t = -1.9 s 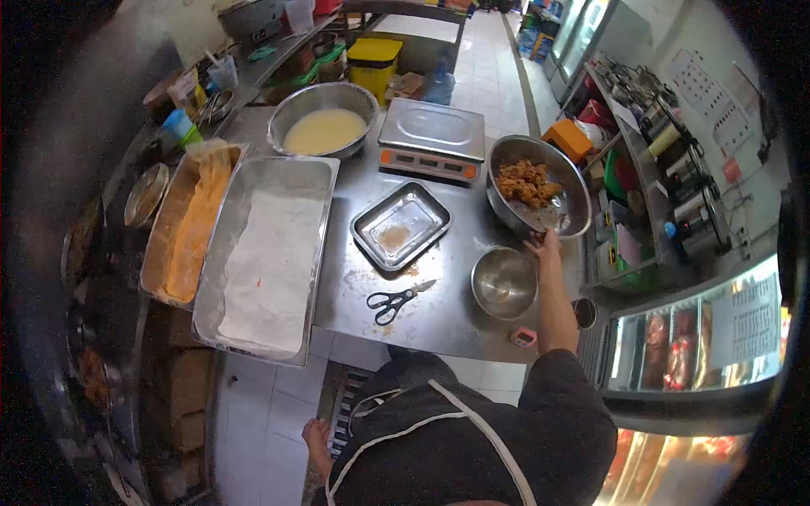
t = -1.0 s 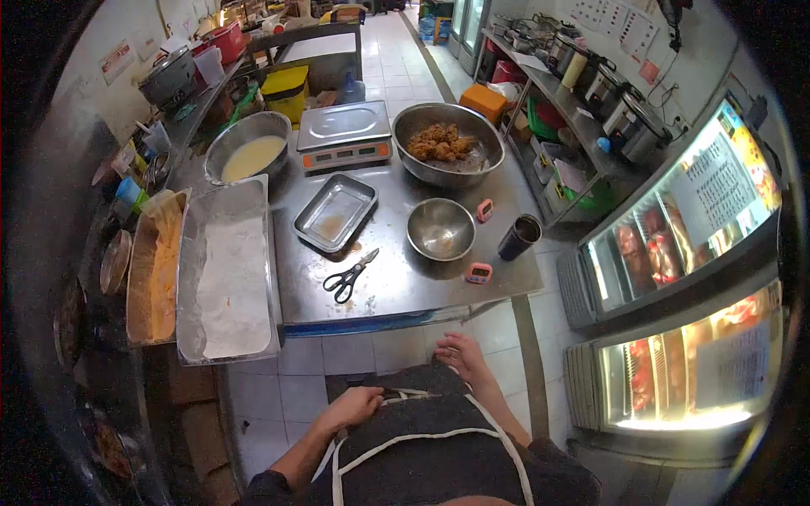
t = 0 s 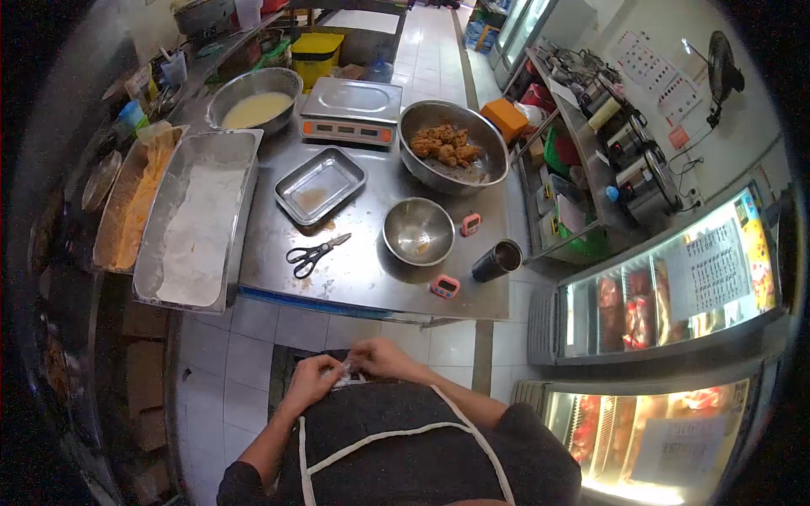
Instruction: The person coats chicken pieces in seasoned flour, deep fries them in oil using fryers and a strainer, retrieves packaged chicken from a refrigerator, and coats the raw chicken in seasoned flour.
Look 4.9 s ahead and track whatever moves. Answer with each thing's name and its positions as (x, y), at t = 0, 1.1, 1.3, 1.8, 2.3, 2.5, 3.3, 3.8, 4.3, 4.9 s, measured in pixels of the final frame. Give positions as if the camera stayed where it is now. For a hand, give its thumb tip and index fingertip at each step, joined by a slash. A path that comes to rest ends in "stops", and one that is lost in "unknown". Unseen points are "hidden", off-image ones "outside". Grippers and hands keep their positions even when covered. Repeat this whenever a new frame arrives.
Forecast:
clear plastic glove: (351, 372) (315, 320) (313, 320) (318, 322) (320, 310) (321, 314) (289, 308) (264, 352) (260, 340) (285, 324)
clear plastic glove: (353, 373) (328, 313) (326, 314) (333, 312) (340, 302) (339, 315) (382, 287) (311, 373) (304, 390) hidden
left hand: (342, 369)/(337, 365) (326, 323)/(321, 313) (327, 319)/(324, 310) (306, 315)/(305, 307) (306, 308)/(317, 304) (315, 309)/(321, 305) (279, 293)/(281, 293) (253, 338)/(256, 343) (248, 325)/(250, 320) (273, 301)/(276, 305)
right hand: (356, 362)/(357, 359) (346, 310)/(351, 299) (338, 326)/(343, 307) (348, 313)/(356, 302) (355, 300)/(354, 297) (356, 310)/(350, 303) (404, 282)/(401, 269) (318, 403)/(317, 400) (312, 397)/(302, 389) (302, 405)/(317, 401)

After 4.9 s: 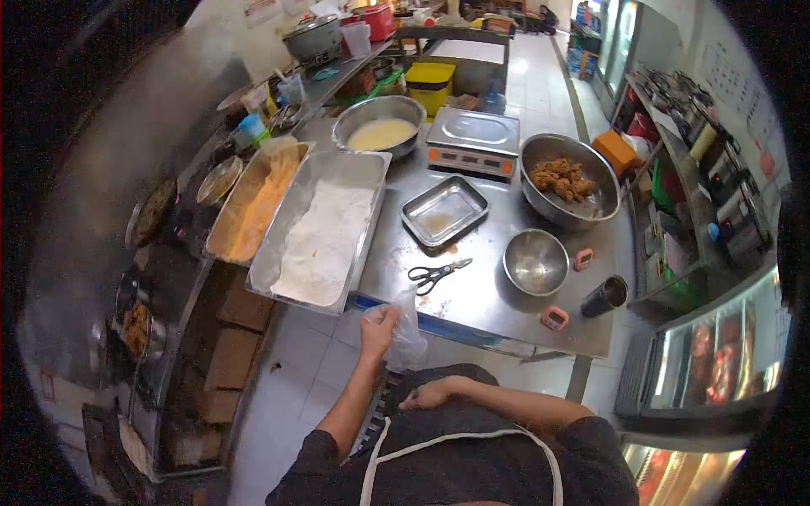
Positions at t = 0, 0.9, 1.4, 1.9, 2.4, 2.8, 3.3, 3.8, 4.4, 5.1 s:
clear plastic glove: (402, 331) (480, 299) (474, 300) (397, 322) (349, 350) (325, 357) (324, 360) (334, 354) (320, 369) hidden
left hand: (396, 309)/(398, 314) (464, 289)/(464, 292) (431, 278)/(445, 284) (344, 290)/(359, 297) (295, 335)/(306, 340) (277, 350)/(282, 353) (351, 370)/(353, 365) (315, 367)/(325, 376) (347, 388)/(349, 391) (326, 422)/(324, 426)
right hand: (401, 407)/(414, 407) (501, 271)/(497, 278) (508, 281)/(490, 272) (436, 322)/(421, 321) (393, 332)/(400, 341) (365, 340)/(369, 344) (344, 356)/(354, 362) (355, 349)/(365, 351) (336, 364)/(332, 357) (306, 409)/(307, 418)

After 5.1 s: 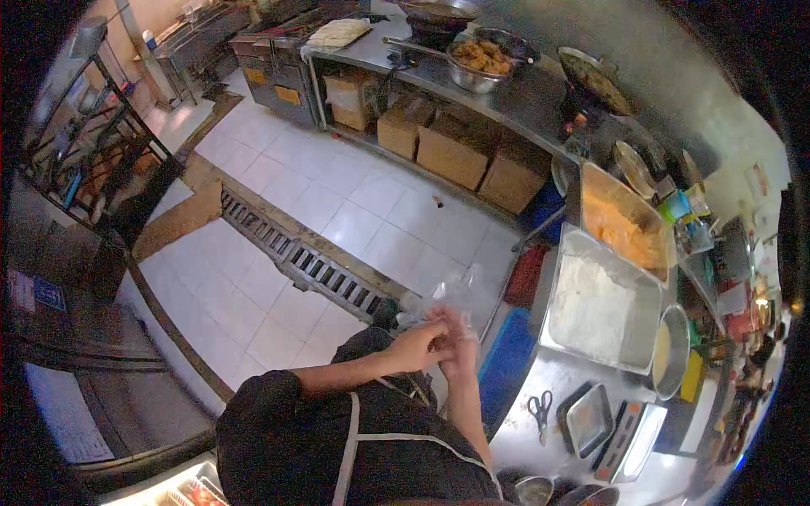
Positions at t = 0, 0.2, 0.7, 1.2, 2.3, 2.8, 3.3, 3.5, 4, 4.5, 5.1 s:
long metal spatula: (513, 56) (513, 56) (513, 56) (513, 56) (509, 49) (518, 44) (564, 32) (576, 26) (584, 33) (581, 43) (576, 66)
left hand: (451, 345)/(443, 338) (443, 287)/(439, 284) (455, 164)/(447, 167) (453, 100)/(452, 104) (425, 89)/(426, 93) (433, 85)/(434, 88) (435, 97)/(435, 101) (433, 93)/(434, 97) (425, 102)/(425, 108) (420, 110)/(420, 115) (425, 104)/(425, 110)
right hand: (461, 317)/(448, 313) (432, 298)/(432, 287) (457, 149)/(448, 154) (516, 51)/(518, 54) (523, 51)/(516, 47) (525, 55)/(514, 50) (558, 41)/(560, 48) (583, 21)/(583, 29) (602, 15)/(603, 15) (587, 22)/(591, 21) (551, 38)/(557, 41)

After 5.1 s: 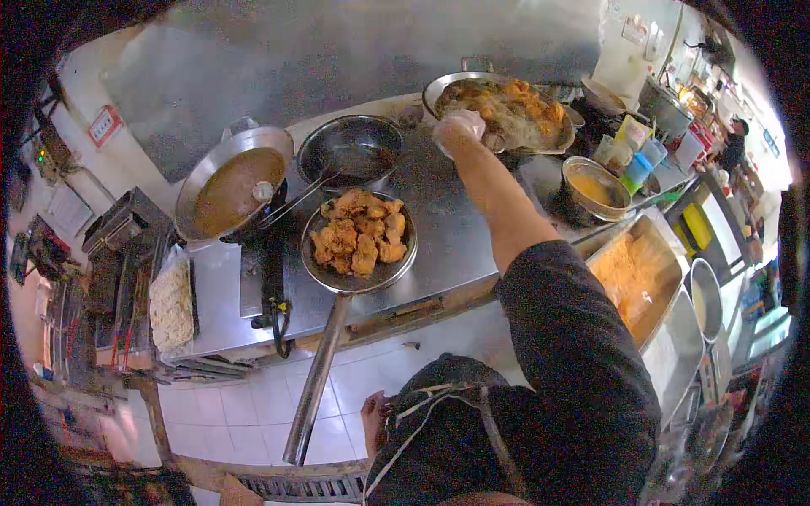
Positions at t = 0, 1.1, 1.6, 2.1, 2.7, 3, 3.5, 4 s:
long metal spatula: (486, 132) (603, 103) (581, 123) (555, 139) (578, 125) (619, 101) (597, 88) (582, 126)
left hand: (381, 397)/(382, 392) (389, 387)/(390, 383) (431, 362)/(432, 361) (442, 344)/(441, 343) (438, 349)/(437, 346) (436, 352)/(436, 350) (441, 347)/(439, 344) (434, 360)/(432, 357)
right hand: (442, 127)/(451, 124) (620, 66)/(625, 64) (619, 108)/(621, 103) (591, 151)/(585, 143) (637, 120)/(630, 118) (670, 94)/(667, 97) (638, 68)/(638, 63) (624, 121)/(617, 116)

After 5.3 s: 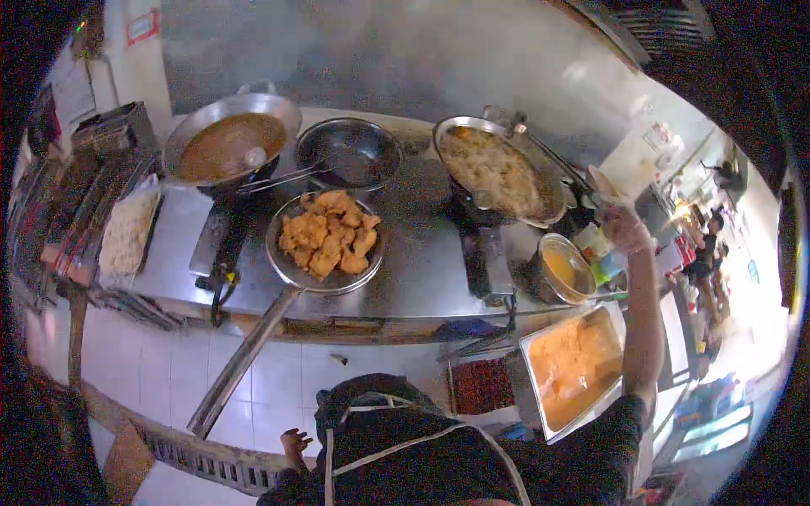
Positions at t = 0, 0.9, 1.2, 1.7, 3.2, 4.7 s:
long metal spatula: (557, 159) (369, 196) (365, 182) (365, 182) hidden hidden
left hand: (293, 426)/(296, 424) (278, 407)/(280, 406) (273, 424)/(275, 420) (287, 445)/(288, 441) outside unknown
right hand: (599, 212)/(597, 206) (368, 239)/(370, 235) (419, 296)/(411, 291) (431, 477)/(424, 475) outside unknown

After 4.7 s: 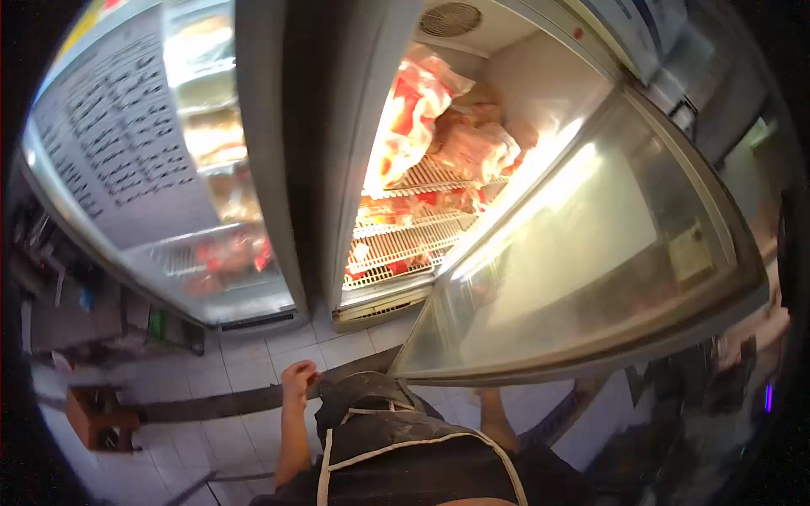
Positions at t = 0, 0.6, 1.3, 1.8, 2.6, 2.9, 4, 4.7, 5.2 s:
glass refrigerator door: (595, 253) (608, 255) (605, 230) stops
clear bag of raw chicken: (471, 111) (471, 111) (471, 111) (471, 111) (463, 105) (467, 100) (463, 104) (503, 65) (510, 120)
left hand: (316, 363)/(316, 362) (377, 272)/(378, 276) (336, 375)/(335, 376) (353, 385)/(348, 382) (370, 381)/(362, 382) (356, 378)/(353, 379) (347, 386)/(339, 387) (350, 310)/(348, 306) (483, 145)/(492, 146)
right hand: (472, 360)/(469, 362) (530, 340)/(528, 340) (485, 241)/(485, 239) (499, 193)/(495, 195) (472, 86)/(472, 90) (463, 74)/(461, 77) (464, 97)/(464, 99) (519, 40)/(511, 42) (525, 87)/(520, 77)

